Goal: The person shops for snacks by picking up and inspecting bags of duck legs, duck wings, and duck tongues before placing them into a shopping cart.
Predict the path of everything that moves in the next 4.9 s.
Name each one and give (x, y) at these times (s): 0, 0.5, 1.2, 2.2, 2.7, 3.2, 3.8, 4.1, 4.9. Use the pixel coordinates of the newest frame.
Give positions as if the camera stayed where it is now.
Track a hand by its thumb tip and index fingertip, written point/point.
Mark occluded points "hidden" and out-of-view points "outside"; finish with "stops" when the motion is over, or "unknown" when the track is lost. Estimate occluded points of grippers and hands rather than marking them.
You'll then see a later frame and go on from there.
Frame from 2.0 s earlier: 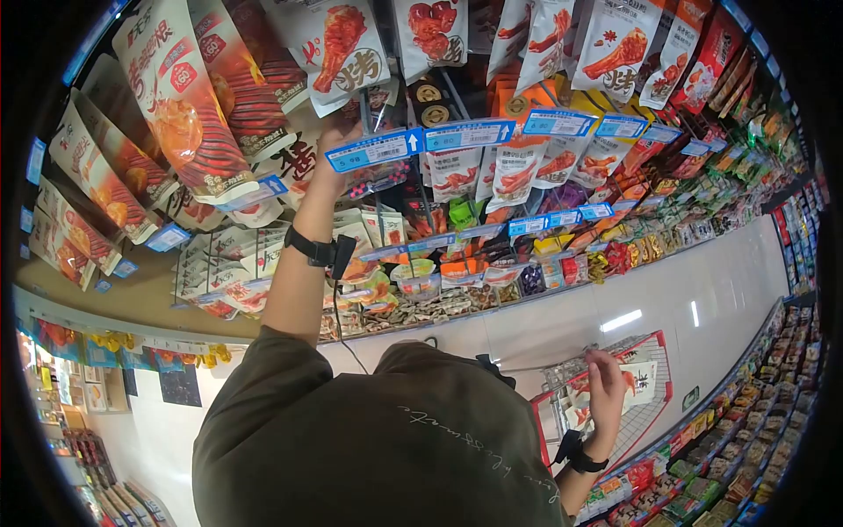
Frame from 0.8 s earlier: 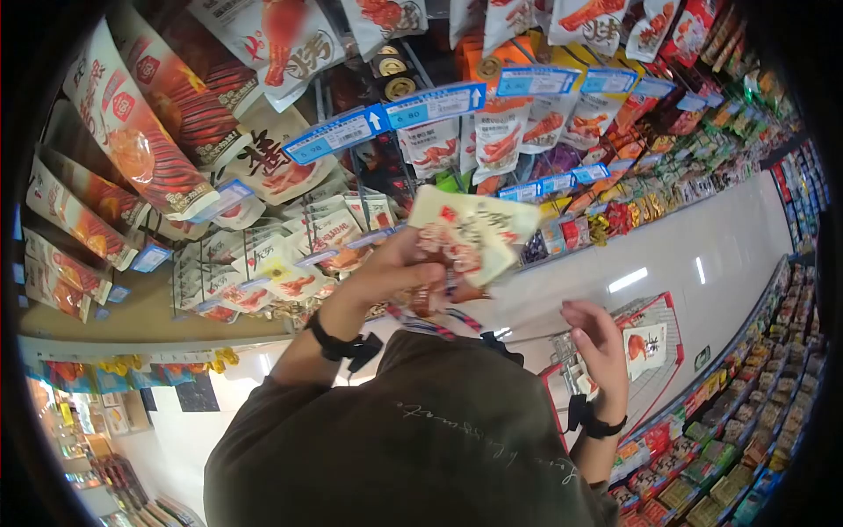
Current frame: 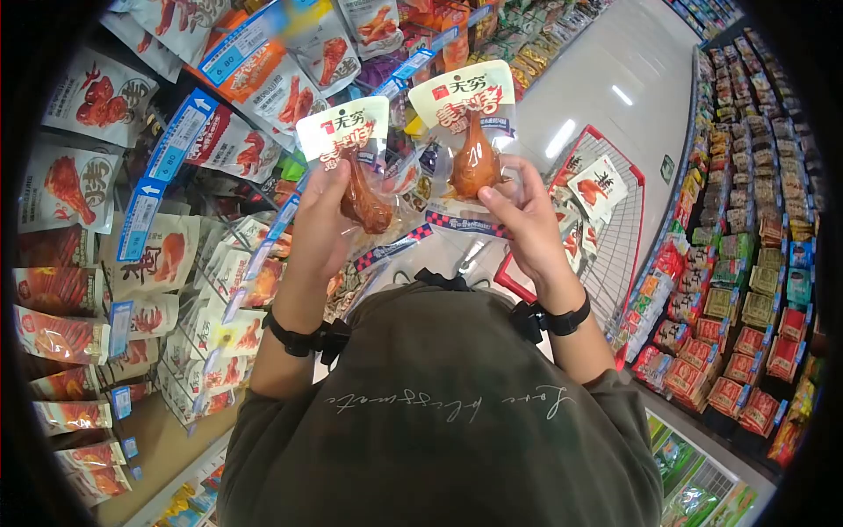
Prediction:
clear drumstick pack with cream top: (358, 178) (405, 165) (416, 157) (382, 154) (463, 159) (533, 205) (602, 192) hidden hidden
clear drumstick pack with cream top: (470, 148) (432, 156) (479, 177) (521, 176) (501, 179) (546, 208) (607, 191) hidden hidden
left hand: (343, 164)/(358, 153) (418, 192)/(401, 153) (431, 187)/(415, 141) (382, 151)/(427, 141) (485, 209)/(472, 179) (523, 237)/(521, 205) (439, 214)/(432, 204) (363, 224)/(355, 215) (235, 136)/(221, 135)
right hand: (482, 192)/(490, 163) (449, 225)/(450, 179) (467, 213)/(467, 179) (529, 197)/(510, 171) (501, 200)/(506, 187) (549, 232)/(540, 214) (590, 208)/(594, 213) (570, 211)/(571, 204) (641, 201)/(634, 195)

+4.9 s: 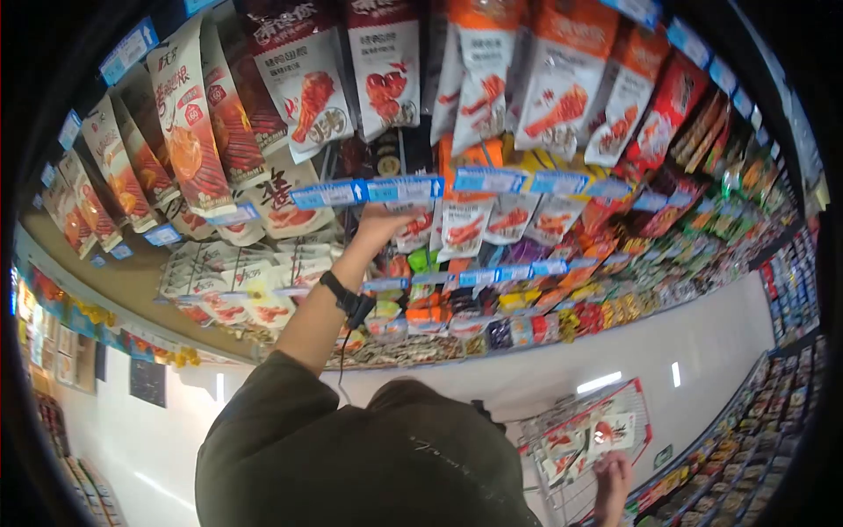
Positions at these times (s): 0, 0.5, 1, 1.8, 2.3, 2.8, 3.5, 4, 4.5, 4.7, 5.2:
dark red and white duck snack bags: (408, 211) (415, 209) (405, 229) (449, 284) (471, 304) (467, 299) (474, 301) (485, 314) (495, 349) (520, 343) (553, 371)
dark red and white duck snack bag: hidden hidden (408, 231) (458, 279) (521, 316) (576, 357) (565, 353) (531, 337) (606, 397) (627, 412) (619, 424)
left hand: (421, 211)/(411, 197) (411, 211)/(386, 177) (414, 217)/(409, 190) (458, 300)/(458, 267) (478, 304)/(489, 279) (470, 301)/(477, 280) (483, 304)/(492, 282) (501, 320)/(507, 294) (534, 319)/(558, 340) (563, 351)/(595, 361) (601, 390)/(598, 396)
right hand: (613, 463)/(611, 457) (510, 366)/(510, 366) (424, 431)/(453, 397) (432, 323)/(466, 287) (513, 320)/(517, 302) (598, 349)/(564, 317) (591, 348)/(554, 319) (525, 343)/(539, 329) (625, 402)/(602, 379) (636, 418)/(618, 395) (630, 442)/(619, 416)

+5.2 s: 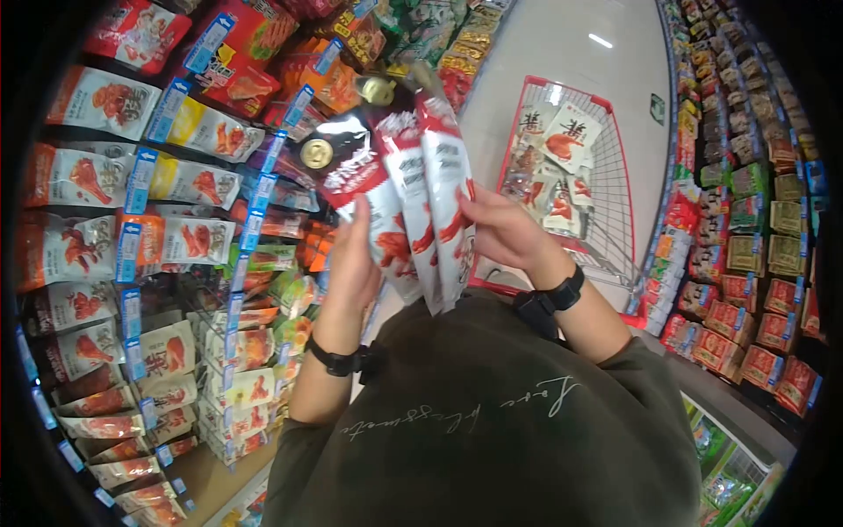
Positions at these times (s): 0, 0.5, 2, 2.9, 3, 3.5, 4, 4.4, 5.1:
dark red and white duck snack bags: (369, 204) (419, 187) (469, 126) stops
dark red and white duck snack bag: (445, 184) (499, 182) (276, 175) (276, 175) (276, 175) (276, 175) (276, 175) (276, 175) hidden
orange and white wing snack bags: (184, 240) (184, 240) (184, 240) (170, 236) (174, 232) (179, 243) (192, 261) (204, 257) (252, 216)
orange and white wing snack bag: hidden hidden hidden hidden hidden (168, 242) (180, 260) (188, 246) (274, 185)
left hand: (357, 197)/(387, 191) (476, 194)/(449, 176) (234, 264)/(226, 265) (177, 235)/(162, 241) (182, 234)/(166, 239) (181, 246)/(168, 241) (198, 274)/(188, 254) (214, 292)/(204, 258) (234, 224)/(253, 197)
right hand: (465, 198)/(432, 179) (486, 211)/(475, 176) (545, 189)/(538, 179) (410, 187)/(406, 178) (395, 190)/(391, 182) (336, 215)/(332, 208) (331, 222)/(326, 218) (313, 230)/(306, 223) (286, 218)/(291, 192)

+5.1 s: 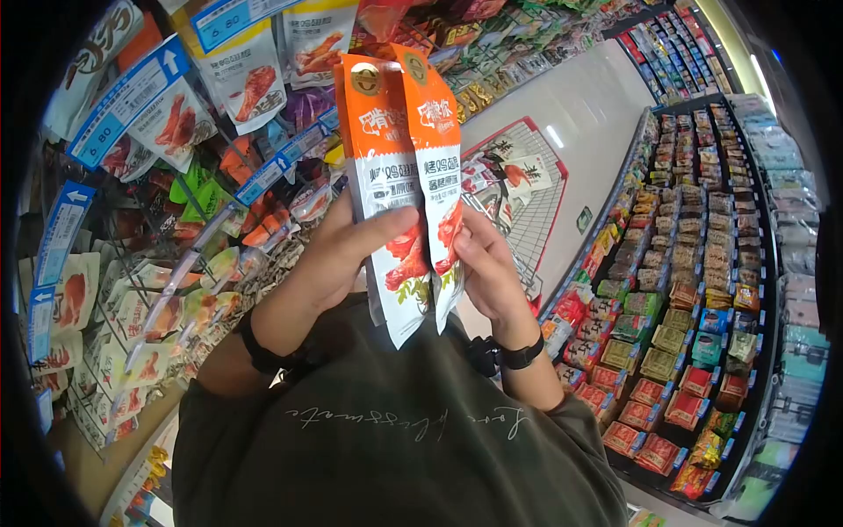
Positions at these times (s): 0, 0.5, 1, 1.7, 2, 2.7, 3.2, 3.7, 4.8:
orange and white wing snack bags: (386, 198) (501, 205) (558, 220) (588, 226) (597, 208) (567, 186) stops
orange and white wing snack bag: (437, 184) (535, 223) (616, 207) (621, 208) (618, 199) (600, 178) (595, 177) (590, 170) (571, 168)
left hand: (409, 210)/(411, 180) (512, 224)/(500, 190) (530, 232)/(516, 201) (566, 234)/(549, 208) (579, 220)/(562, 192) (553, 205)/(537, 180) (550, 202)/(535, 176) (540, 199)/(521, 171) (548, 186)/(528, 156)
right hand: (456, 238)/(441, 202) (556, 230)/(523, 214) (622, 240)/(604, 206) (620, 239)/(612, 211) (614, 229)/(608, 204) (603, 213)/(592, 184) (601, 213)/(588, 181) (585, 220)/(586, 185) (569, 218)/(568, 187)

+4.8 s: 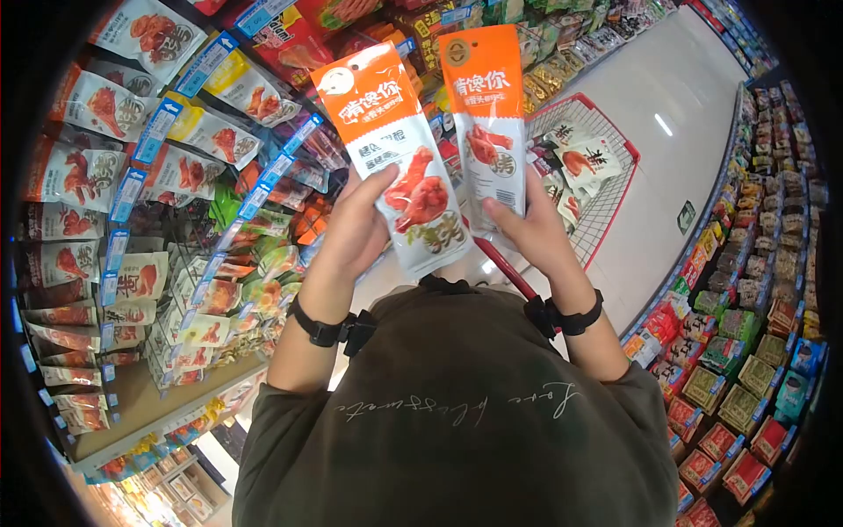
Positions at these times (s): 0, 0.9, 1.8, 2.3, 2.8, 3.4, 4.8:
orange and white wing snack bags: (398, 161) (415, 142) (467, 131) (472, 128) (590, 171) (555, 164) (523, 173)
orange and white wing snack bag: (489, 132) (518, 140) (474, 127) (480, 126) (596, 169) (559, 162) (523, 173)
left hand: (393, 168)/(394, 138) (409, 148)/(407, 118) (481, 171)/(443, 125) (480, 153)/(445, 117) (426, 171)/(430, 162) (300, 228)/(311, 216) (196, 170)/(188, 173)
right hand: (488, 201)/(502, 160) (517, 186)/(518, 154) (483, 209)/(500, 150) (492, 224)/(529, 144) (575, 205)/(576, 188) (542, 196)/(559, 195) (507, 224)/(504, 198)

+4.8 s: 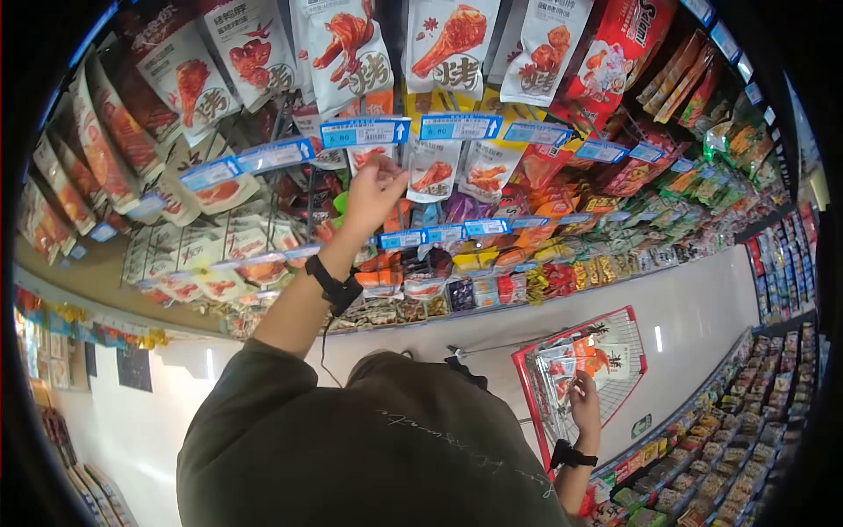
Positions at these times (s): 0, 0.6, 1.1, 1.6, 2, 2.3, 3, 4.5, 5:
yellow and white duck wing bags: (433, 155) (438, 158) (440, 172) (445, 190) (451, 202) (460, 209) (500, 260) (587, 344) (618, 336)
yellow and white duck wing bags: hidden hidden hidden (451, 181) (458, 193) (478, 217) (541, 277) (697, 411) (652, 371)
left hand: (406, 175)/(391, 166) (449, 166)/(439, 155) (446, 178)/(436, 169) (458, 213)/(450, 178) (465, 234)/(462, 200) (462, 253)/(449, 204) (508, 279)/(516, 270) (597, 358)/(595, 346) (631, 372)/(627, 355)
right hand: (571, 391)/(578, 373) (554, 366)/(562, 349) (548, 357)/(555, 341) (543, 344)/(546, 329) (520, 306)/(519, 288) (503, 298)/(503, 281) (524, 305)/(534, 286) (694, 411)/(690, 408) (650, 393)/(644, 373)

